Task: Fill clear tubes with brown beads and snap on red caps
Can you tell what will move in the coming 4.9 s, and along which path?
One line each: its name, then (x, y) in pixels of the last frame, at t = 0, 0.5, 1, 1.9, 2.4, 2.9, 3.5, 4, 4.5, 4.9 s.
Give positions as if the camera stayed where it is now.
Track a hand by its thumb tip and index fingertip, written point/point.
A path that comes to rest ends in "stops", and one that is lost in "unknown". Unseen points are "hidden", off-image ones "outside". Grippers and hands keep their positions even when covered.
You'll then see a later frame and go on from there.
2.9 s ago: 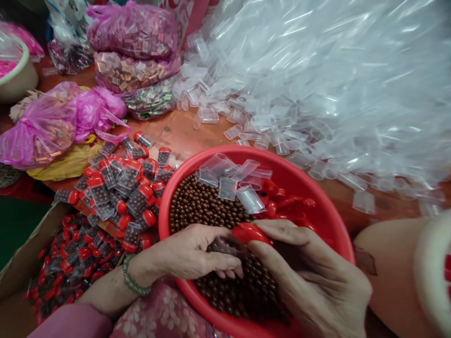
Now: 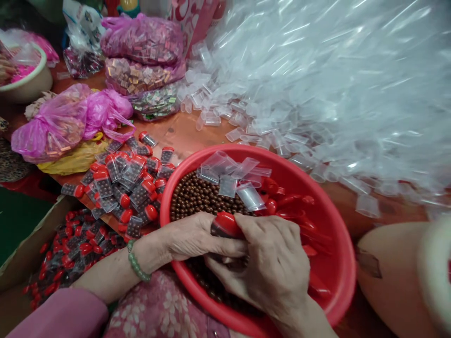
red cap: (228, 223) (193, 271) hidden hidden hidden hidden hidden hidden hidden hidden
clear plastic tube: hidden hidden (245, 188) (235, 194) hidden hidden (226, 210) (227, 221) (223, 230) (222, 223)
left hand: (265, 249)/(231, 254) (185, 258)/(197, 262) unknown
right hand: (211, 240)/(224, 217) (214, 277)/(205, 254) (238, 194)/(238, 179) (235, 211)/(218, 201) (236, 218)/(216, 208) (233, 220)/(223, 229) (218, 213)/(219, 215) (255, 233)/(236, 215) (255, 246)/(237, 241) (262, 226)/(257, 217)

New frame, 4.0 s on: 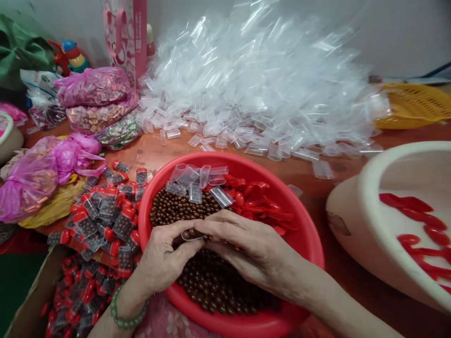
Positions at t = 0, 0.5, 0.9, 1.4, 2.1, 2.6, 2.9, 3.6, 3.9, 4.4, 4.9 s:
clear plastic tube: (192, 235) (194, 244) (194, 236) (197, 247) (197, 247) (191, 239) (186, 229) (198, 242) (199, 242) (197, 246) (197, 248)
red cap: hidden hidden hidden hidden hidden hidden (241, 225) (225, 228) (207, 231) (195, 236) (196, 240)
left hand: (204, 241)/(212, 223) (202, 248)/(212, 236) (202, 244)/(209, 240) (210, 258)/(216, 251) (209, 260)/(213, 258) (202, 246)/(206, 242) (200, 234)/(203, 228) (211, 248)/(215, 242) (211, 253)/(217, 246) (210, 257)/(211, 259) (209, 259)/(209, 258)
right hand: (214, 241)/(190, 230) (219, 253)/(207, 251) (231, 227)/(225, 219) (243, 230)/(231, 232) (216, 249)/(193, 234) (211, 245)/(213, 246) (246, 230)/(236, 226) (228, 223)/(216, 217) (212, 233)/(199, 220) (204, 242)/(193, 240) (205, 249)/(192, 247)

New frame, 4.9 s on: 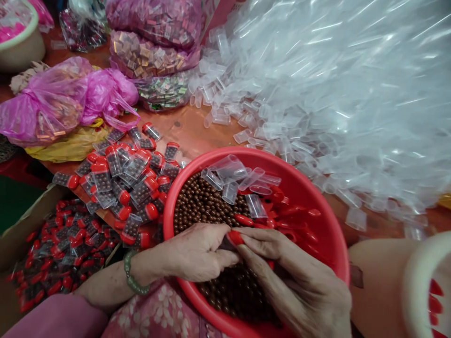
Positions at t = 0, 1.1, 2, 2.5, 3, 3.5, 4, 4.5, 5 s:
clear plastic tube: (227, 244) (235, 250) (208, 255) hidden hidden hidden hidden hidden hidden
red cap: (235, 238) (251, 244) (218, 245) hidden hidden hidden hidden hidden hidden
clear plastic tube: hidden hidden hidden (214, 174) (215, 187) (216, 199) (212, 205) (220, 199) (215, 206)
clear plastic tube: (230, 192) (230, 192) (230, 192) (230, 192) (226, 183) (238, 210) (215, 215) (241, 243) (254, 244)
left hand: (242, 260)/(239, 259) (256, 268)/(252, 263) (224, 255)/(227, 251) unknown
right hand: (240, 249)/(232, 244) (244, 262)/(246, 223) (215, 258)/(232, 222) (247, 218)/(241, 205) (224, 187)/(224, 184) (252, 212)/(236, 209) (223, 235)/(204, 232) (240, 257)/(228, 233) (252, 254)/(243, 232)

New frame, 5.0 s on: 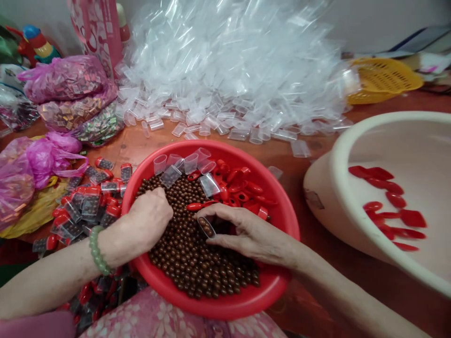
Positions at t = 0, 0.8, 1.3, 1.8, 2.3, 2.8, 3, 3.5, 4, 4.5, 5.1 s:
clear plastic tube: (169, 210) (170, 221) (175, 225) (180, 229) (184, 229) (179, 224) (177, 221) (171, 219) (175, 221) (191, 232) (191, 230)
red cap: hidden (196, 196) (196, 196) (200, 195) (222, 182) (214, 201) (211, 210) (213, 223) (193, 235) (195, 214) (189, 220)
left hand: (156, 208)/(158, 214) (163, 226)/(174, 224) (172, 217)/(172, 226) (173, 234)/(182, 234) (192, 257)/(199, 236) (200, 232)/(202, 228) (201, 230)/(200, 227) (203, 237)/(190, 221) (207, 242)/(188, 223) (209, 243)/(206, 238) (209, 242)/(201, 241)
right hand: (207, 237)/(195, 221) (209, 236)/(192, 239) (221, 215)/(200, 215) (203, 198)/(193, 197) (215, 183)/(214, 170) (215, 196)/(225, 188) (209, 210)/(219, 201) (212, 222)/(217, 211) (198, 242)/(180, 224) (200, 219)/(189, 203) (204, 225)/(179, 218)

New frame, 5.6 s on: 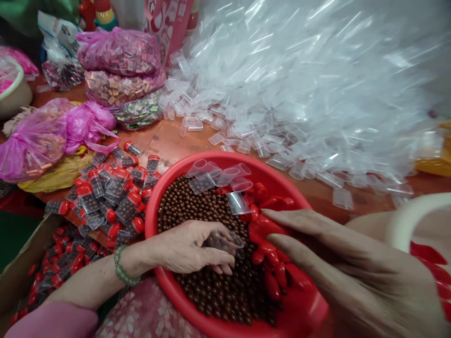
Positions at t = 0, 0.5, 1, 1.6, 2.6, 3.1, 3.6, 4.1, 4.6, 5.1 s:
clear plastic tube: (225, 243) (216, 237) (217, 238) (183, 243) (95, 214) stops
red cap: (266, 228) (227, 227) (222, 227) (191, 229) (98, 199) stops
clear plastic tube: hidden hidden hidden hidden (228, 242) (232, 248) (220, 234) (218, 225) (206, 217) (189, 205)
red cap: hidden hidden hidden hidden hidden (269, 229) (270, 233) (247, 214) (235, 214) (216, 217)
left hand: (238, 261)/(235, 255) (255, 263)/(231, 253) (244, 253)/(230, 269) (188, 209)/(189, 249) (214, 255)/(212, 227) (237, 262)/(238, 238) (238, 253)/(228, 237) (228, 230)/(230, 224) (221, 223)/(222, 222) (222, 216)/(204, 207)
right hand: (274, 238)/(269, 216) (230, 235)/(229, 221) (208, 245)/(215, 209) (199, 250)/(200, 216) (221, 246)/(216, 243) (260, 238)/(254, 221) (254, 234)/(258, 222) (251, 221)/(231, 195) (246, 226)/(234, 216) (216, 223)/(217, 206)

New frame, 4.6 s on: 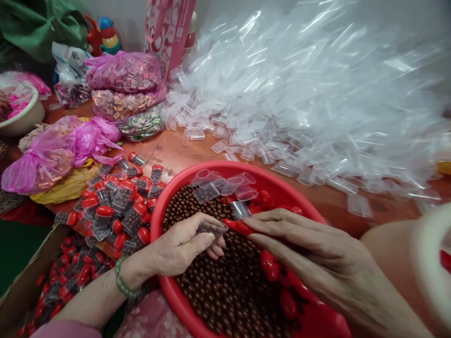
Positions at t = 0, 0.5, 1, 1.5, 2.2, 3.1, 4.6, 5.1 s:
clear plastic tube: (211, 229) (194, 216) (194, 214) (196, 212) (202, 216) (205, 219) (193, 228) (188, 257)
red cap: (240, 226) (221, 229) (236, 226) (229, 215) (212, 204) (208, 206) (195, 216) (188, 243)
left hand: (225, 236)/(228, 234) (226, 229)/(209, 218) (219, 224)/(210, 219) (212, 229)/(215, 210) (218, 223)/(222, 222) (217, 230)/(218, 230) (208, 221)/(218, 238) unknown
right hand: (252, 239)/(239, 228) (222, 235)/(222, 217) (244, 230)/(242, 219) (233, 222)/(220, 202) (212, 205)/(208, 197) (210, 207)/(210, 204) (187, 239)/(190, 205) (185, 265)/(184, 230)

